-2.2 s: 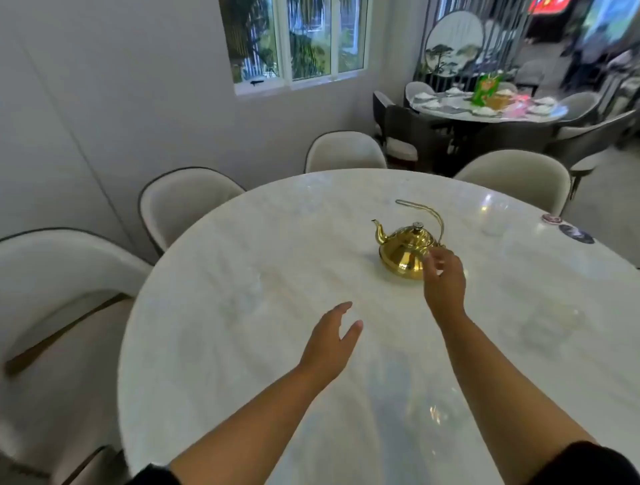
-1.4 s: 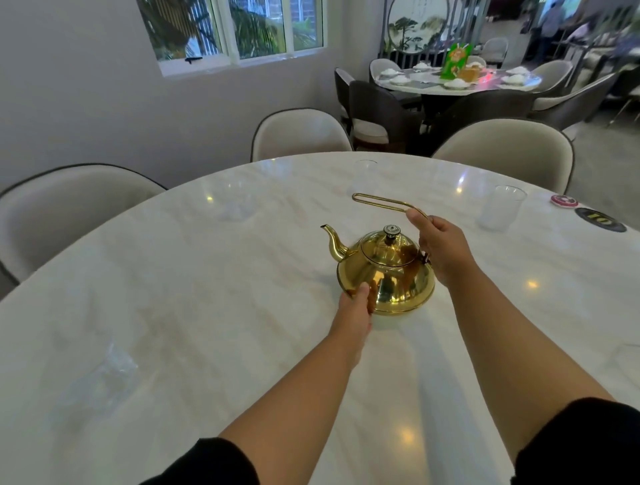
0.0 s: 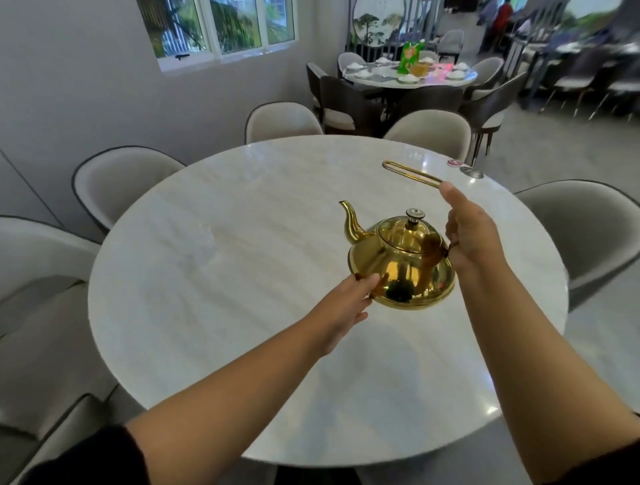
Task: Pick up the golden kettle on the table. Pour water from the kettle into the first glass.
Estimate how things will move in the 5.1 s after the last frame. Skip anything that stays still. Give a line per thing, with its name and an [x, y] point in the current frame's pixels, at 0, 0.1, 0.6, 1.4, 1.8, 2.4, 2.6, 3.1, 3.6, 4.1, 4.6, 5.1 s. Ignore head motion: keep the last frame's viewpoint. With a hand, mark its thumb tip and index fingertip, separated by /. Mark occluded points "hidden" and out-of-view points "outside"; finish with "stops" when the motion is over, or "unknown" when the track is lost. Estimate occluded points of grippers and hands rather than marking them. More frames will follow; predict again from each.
golden kettle: [403, 260] [424, 274] [464, 308] [447, 304] [444, 303] [444, 297] stops
left hand: [378, 276]/[374, 270] [397, 290]/[391, 282] [468, 325]/[450, 275] [448, 334]/[443, 290] [445, 331]/[437, 288] [446, 323]/[434, 279] stops
right hand: [440, 184]/[453, 211] [465, 199]/[481, 227] [492, 247]/[517, 275] [443, 253]/[469, 270] [431, 249]/[456, 266] [422, 242]/[455, 258] [420, 243]/[450, 259] [417, 244]/[447, 260] [418, 243]/[450, 258] [418, 242]/[449, 258] [417, 242]/[444, 258] [420, 242]/[451, 258]

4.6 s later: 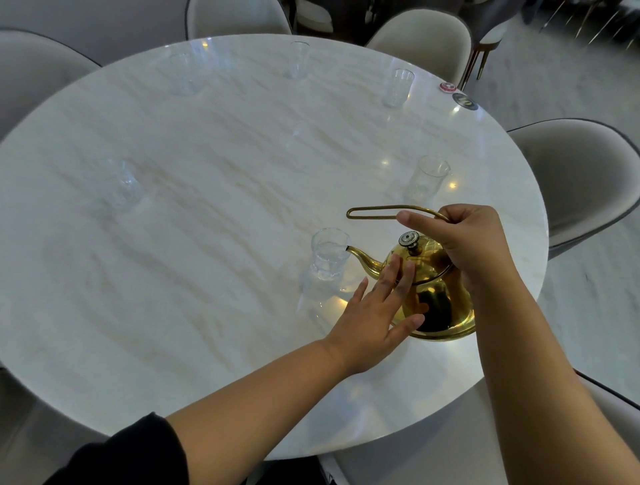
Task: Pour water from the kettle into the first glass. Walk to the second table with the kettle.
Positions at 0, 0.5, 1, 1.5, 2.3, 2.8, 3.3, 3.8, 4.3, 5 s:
golden kettle: [427, 287] [429, 287] [430, 297] [409, 364] hidden hidden hidden hidden outside outside
left hand: [425, 310]/[416, 257] [425, 310]/[418, 258] [431, 320]/[429, 268] [416, 387]/[409, 324] outside unknown
right hand: [399, 211]/[433, 235] [404, 212]/[443, 237] [447, 227]/[478, 255] [448, 287]/[486, 323] unknown

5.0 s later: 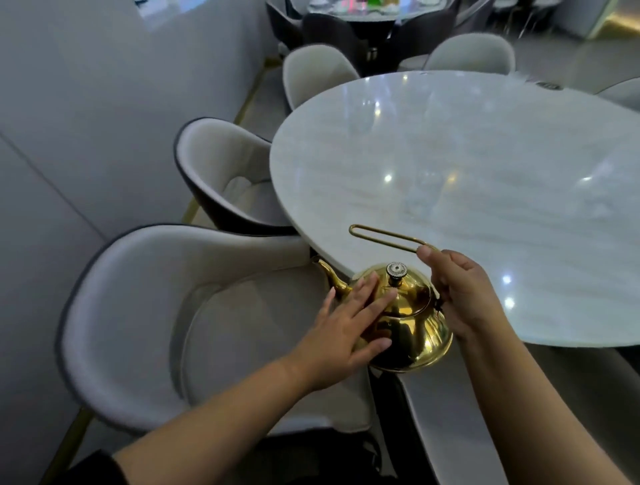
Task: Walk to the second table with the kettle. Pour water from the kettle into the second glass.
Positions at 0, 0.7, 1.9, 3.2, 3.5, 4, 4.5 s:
golden kettle: [396, 317] [479, 223] [485, 186] stops
left hand: [393, 336]/[398, 285] [470, 241]/[477, 207] [473, 200]/[477, 172] stops
right hand: [420, 248]/[450, 272] [503, 168]/[532, 191] [473, 127]/[495, 148] stops

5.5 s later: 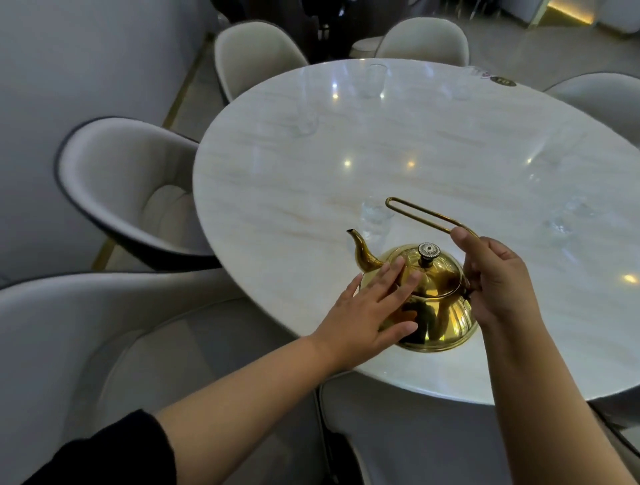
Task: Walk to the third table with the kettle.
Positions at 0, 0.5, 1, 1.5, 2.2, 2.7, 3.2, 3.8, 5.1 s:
golden kettle: [420, 297] [229, 420] outside outside outside outside outside outside [103, 34]
left hand: [413, 319]/[419, 269] [250, 445]/[233, 371] outside outside outside outside outside outside [107, 43]/[117, 27]
right hand: [457, 229]/[486, 260] [229, 341]/[276, 354] outside outside outside outside outside outside [119, 13]/[105, 11]

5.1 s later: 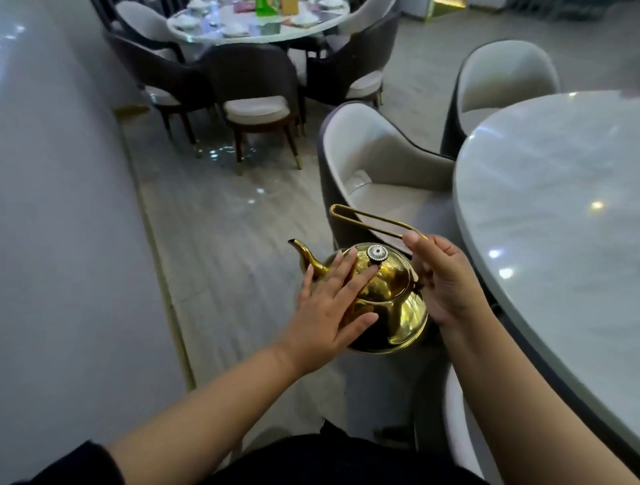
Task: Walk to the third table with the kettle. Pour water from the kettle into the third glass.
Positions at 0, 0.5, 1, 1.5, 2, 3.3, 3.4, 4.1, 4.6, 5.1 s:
golden kettle: [372, 298] [454, 209] [587, 216] outside outside outside outside outside outside outside
left hand: [377, 309]/[381, 262] [450, 223]/[476, 196] [570, 237]/[615, 222] outside outside outside outside outside outside outside
right hand: [402, 235]/[432, 262] [492, 168]/[519, 193] outside outside outside outside outside outside outside outside

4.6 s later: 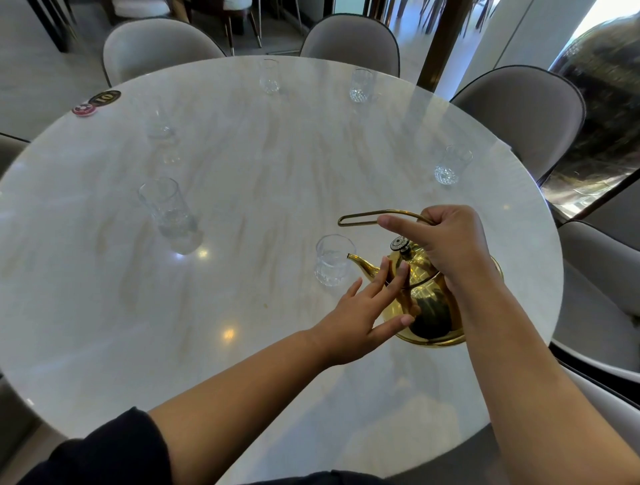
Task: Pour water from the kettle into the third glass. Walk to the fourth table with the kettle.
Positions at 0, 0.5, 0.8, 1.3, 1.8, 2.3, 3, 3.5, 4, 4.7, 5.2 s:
golden kettle: [427, 293] [428, 292] [428, 293] [426, 303] [432, 340] [417, 475] hidden hidden hidden hidden outside
left hand: [412, 312]/[409, 260] [412, 310]/[410, 258] [412, 311]/[409, 259] [415, 316]/[418, 267] [430, 352]/[436, 300] [417, 479]/[409, 410] outside unknown
right hand: [380, 215]/[425, 239] [379, 213]/[424, 238] [381, 213]/[426, 240] [411, 222]/[447, 251] [484, 279]/[505, 310] [440, 412]/[497, 448] unknown

